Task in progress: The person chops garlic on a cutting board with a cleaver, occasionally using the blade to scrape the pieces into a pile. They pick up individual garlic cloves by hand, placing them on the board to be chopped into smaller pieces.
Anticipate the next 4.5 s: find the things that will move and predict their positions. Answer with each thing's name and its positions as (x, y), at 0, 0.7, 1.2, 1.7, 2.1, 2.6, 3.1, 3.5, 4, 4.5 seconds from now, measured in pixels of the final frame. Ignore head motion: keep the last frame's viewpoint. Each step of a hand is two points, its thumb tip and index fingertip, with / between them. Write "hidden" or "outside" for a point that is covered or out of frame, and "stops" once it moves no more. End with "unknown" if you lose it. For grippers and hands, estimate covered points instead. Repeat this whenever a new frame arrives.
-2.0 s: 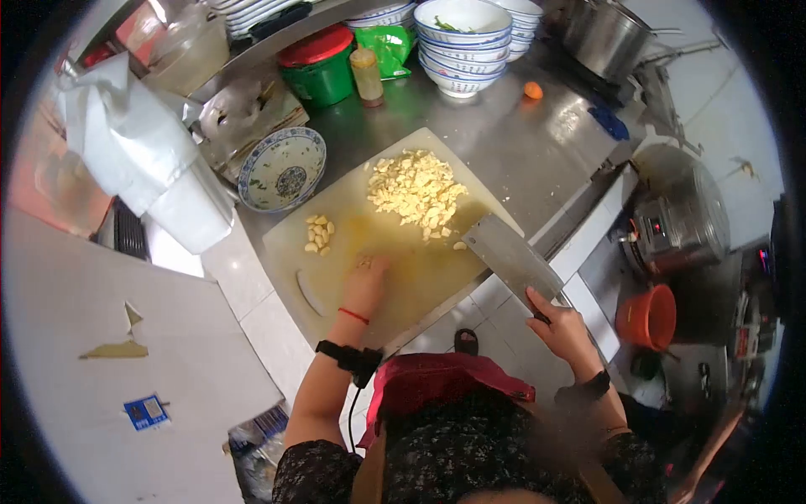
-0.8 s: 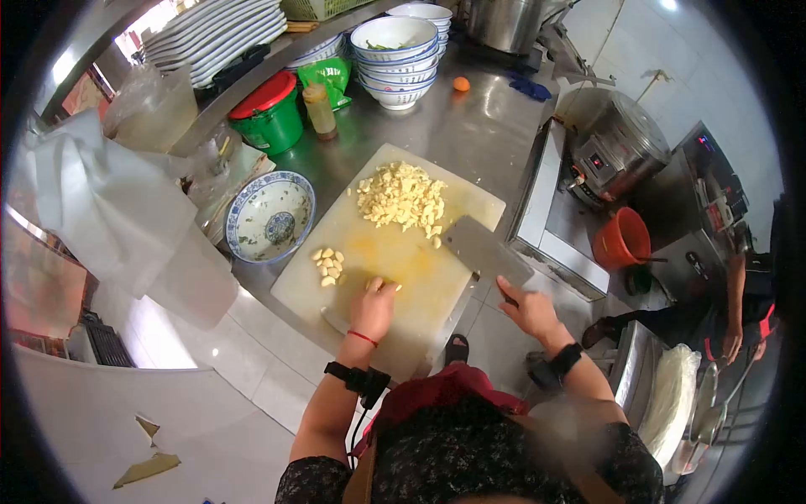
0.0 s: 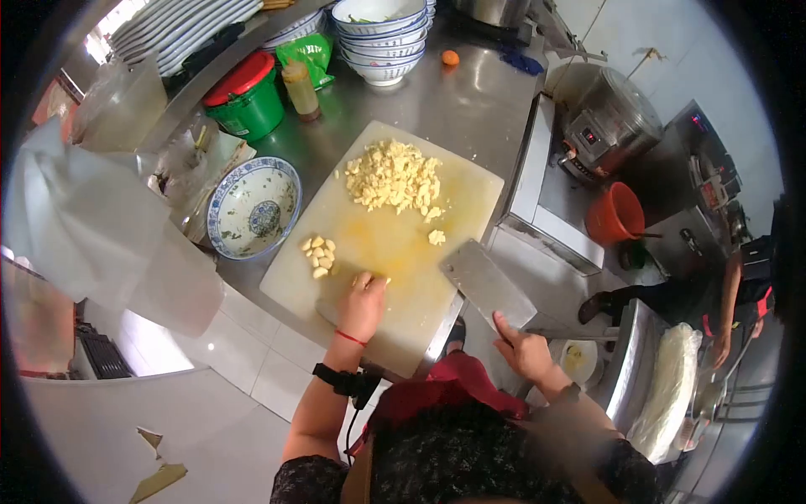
steel cleaver: (490, 291) (473, 242) (460, 259) (471, 241) (485, 310) (481, 249) (483, 230) (499, 245) (475, 270) (479, 301)
handful of peeled garlic cloves: (319, 255) (319, 255) (319, 255) (319, 255) (319, 255) (319, 255) (319, 255) (328, 238) (370, 254) (360, 259)
left hand: (382, 284)/(387, 279) (393, 289)/(391, 289) (396, 288)/(399, 282) (340, 264)/(340, 256) (335, 267)/(334, 263) (431, 299)/(430, 298) (391, 215)/(390, 193) (346, 246)/(347, 237) (387, 265)/(390, 249) (375, 265)/(375, 253)
right hand: (492, 339)/(491, 307) (480, 323)/(482, 287) (478, 317)/(473, 284) (476, 321)/(475, 286) (491, 362)/(489, 329) (499, 305)/(494, 272) (503, 294)/(498, 259) (519, 309)/(517, 276) (494, 330)/(491, 299) (486, 354)/(485, 321)

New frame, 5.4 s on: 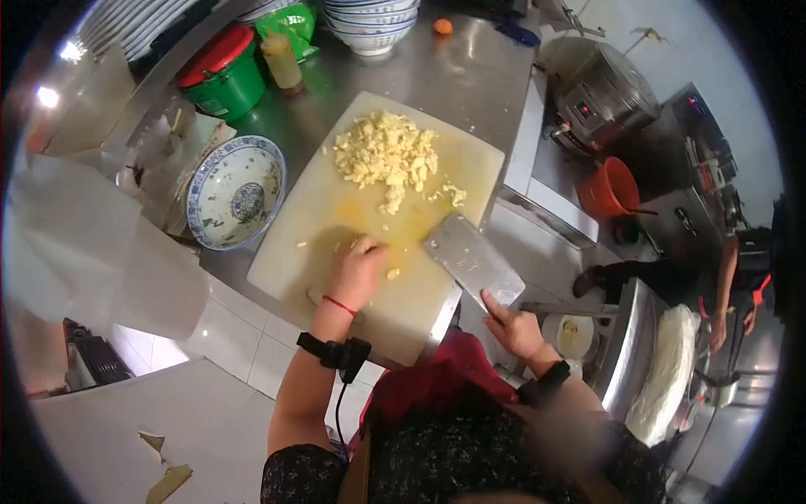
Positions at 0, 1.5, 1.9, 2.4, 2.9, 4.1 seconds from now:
steel cleaver: (476, 263) (472, 270) (469, 238) (466, 259) (437, 247) (486, 296)
handful of peeled garlic cloves: (363, 247) (348, 255) stops
left hand: (378, 261)/(387, 253) (388, 278)/(392, 276) (384, 263)/(381, 262) (372, 280)/(376, 272) (377, 288)/(378, 279) (353, 270)/(353, 261)
right hand: (488, 319)/(485, 288) (492, 329)/(485, 297) (493, 308)/(490, 271) (492, 325)/(485, 292) (467, 318)/(465, 283) (498, 352)/(495, 321)

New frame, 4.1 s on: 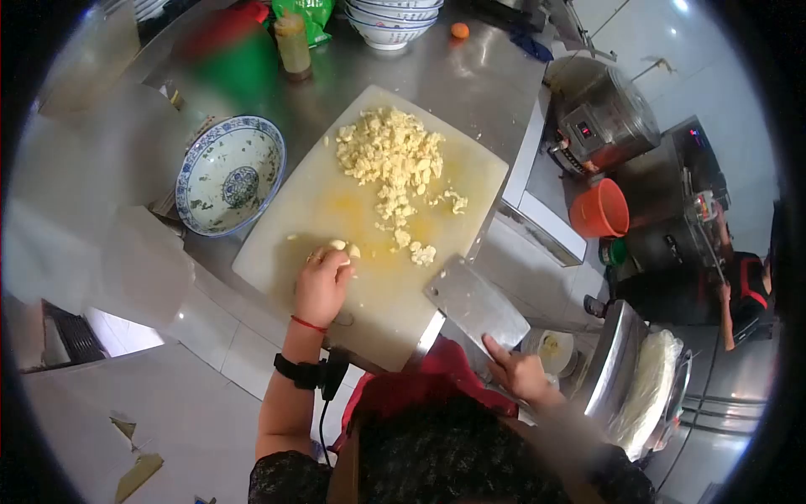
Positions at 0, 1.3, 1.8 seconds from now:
steel cleaver: (479, 307) (462, 230) (474, 239)
left hand: (346, 270)/(347, 261) (395, 284)/(399, 280) (391, 268)/(395, 261)
right hand: (487, 364)/(486, 333) (488, 295)/(482, 258) (494, 304)/(490, 269)

